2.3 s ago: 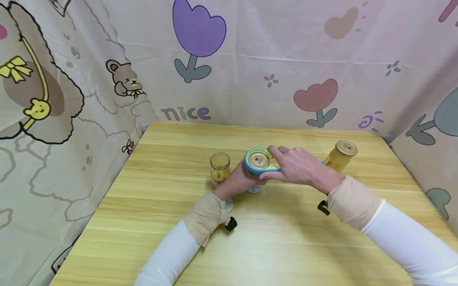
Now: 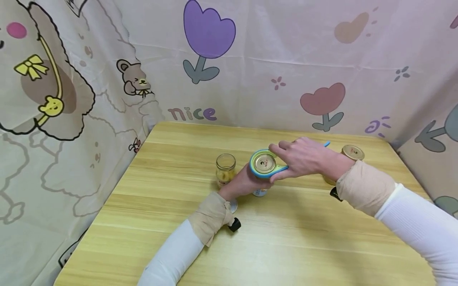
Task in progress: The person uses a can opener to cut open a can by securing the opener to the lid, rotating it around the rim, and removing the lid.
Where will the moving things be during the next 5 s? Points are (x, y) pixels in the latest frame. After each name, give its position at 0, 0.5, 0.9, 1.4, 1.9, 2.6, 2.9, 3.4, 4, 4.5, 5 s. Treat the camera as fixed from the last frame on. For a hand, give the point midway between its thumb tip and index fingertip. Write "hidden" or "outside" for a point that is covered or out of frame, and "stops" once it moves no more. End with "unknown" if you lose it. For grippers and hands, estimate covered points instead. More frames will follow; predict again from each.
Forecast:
blue and yellow jar opener: (287, 160) (290, 158) (299, 161) (308, 171) (312, 179) (306, 202) (299, 207) (298, 219) (288, 215) (282, 213) (282, 214)
gold jar lid with white underside: (264, 164) (267, 161) (275, 164) (282, 172) (288, 181) (285, 199) (282, 206) (276, 216) (267, 214) (260, 208) (260, 208)
right hand: (269, 167) (272, 165) (280, 169) (286, 177) (292, 186) (290, 208) (287, 212) (282, 219) (271, 216) (267, 215) (267, 216)

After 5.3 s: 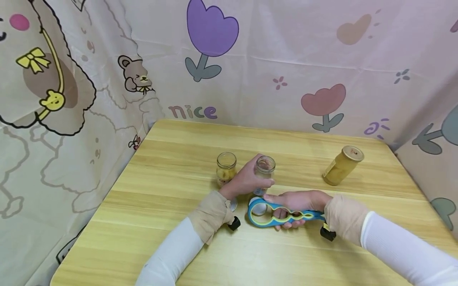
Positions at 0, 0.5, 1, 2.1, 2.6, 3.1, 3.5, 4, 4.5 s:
blue and yellow jar opener: (283, 214) (285, 215) (284, 213) (286, 211) (288, 214) (304, 199) (321, 188) (345, 178) (369, 173)
left hand: (270, 174) (270, 173) (270, 174) (271, 173) (271, 172) (270, 170) (270, 166) (267, 152) (285, 152)
right hand: (268, 216) (270, 216) (272, 214) (275, 211) (277, 212) (295, 196) (311, 186) (338, 178) (367, 168)

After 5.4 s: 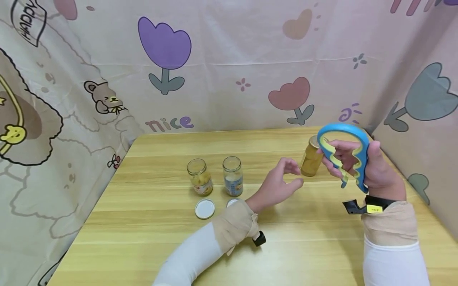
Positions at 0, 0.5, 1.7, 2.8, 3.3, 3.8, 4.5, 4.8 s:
blue and yellow jar opener: (346, 153) (351, 149) (342, 146) (314, 156) (315, 160) (309, 158) (297, 156) (293, 159)
gold jar lid with white underside: (315, 141) (315, 141) (314, 146) (301, 158) (296, 162) (290, 166) (281, 171) (278, 171)
tall jar of orange fruit: (312, 158) (313, 158) (312, 157) (300, 168) (294, 173) (288, 179) (279, 183) (277, 183)
left hand: (298, 174) (306, 161) (314, 155) (306, 167) (301, 171) (295, 176) (286, 181) (284, 181)
right hand: (344, 145) (347, 143) (334, 144) (303, 152) (303, 154) (299, 156) (287, 153) (283, 157)

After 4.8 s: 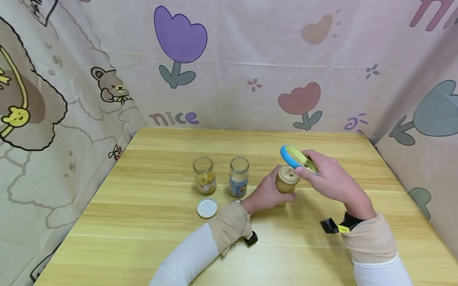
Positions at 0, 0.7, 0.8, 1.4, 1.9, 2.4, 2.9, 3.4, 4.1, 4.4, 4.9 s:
blue and yellow jar opener: (304, 164) (298, 173) (298, 174) (296, 175) (294, 176) (294, 176) (295, 175) stops
gold jar lid with white underside: (288, 175) (282, 170) (280, 169) (277, 168) stops
tall jar of orange fruit: (285, 187) (277, 183) (276, 183) (272, 182) stops
left hand: (292, 185) (283, 181) (282, 180) (279, 178) stops
right hand: (294, 161) (283, 173) (281, 173) (279, 174) stops

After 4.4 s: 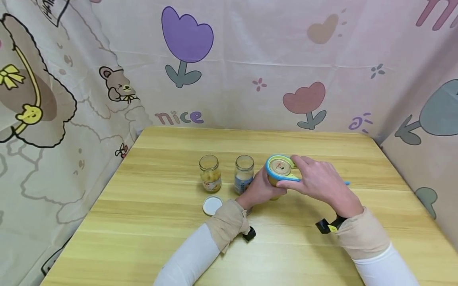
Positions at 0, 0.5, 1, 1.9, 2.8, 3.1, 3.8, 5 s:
blue and yellow jar opener: (301, 173) (300, 170) (300, 169) (299, 167) (298, 166) (299, 165) (297, 163) (303, 163)

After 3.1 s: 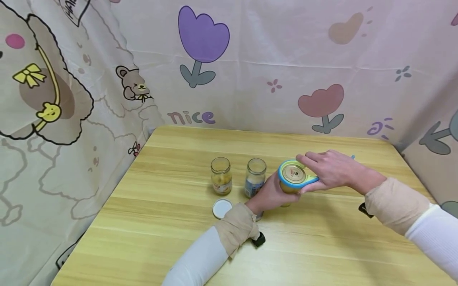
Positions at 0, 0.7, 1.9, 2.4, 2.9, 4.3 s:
blue and yellow jar opener: (315, 171) (313, 169) (320, 169) (325, 169) (342, 166) (344, 201)
gold jar lid with white underside: (294, 174) (294, 174) (294, 175) (298, 175) (313, 171) (320, 201)
right hand: (296, 177) (297, 176) (299, 178) (304, 179) (320, 173) (326, 210)

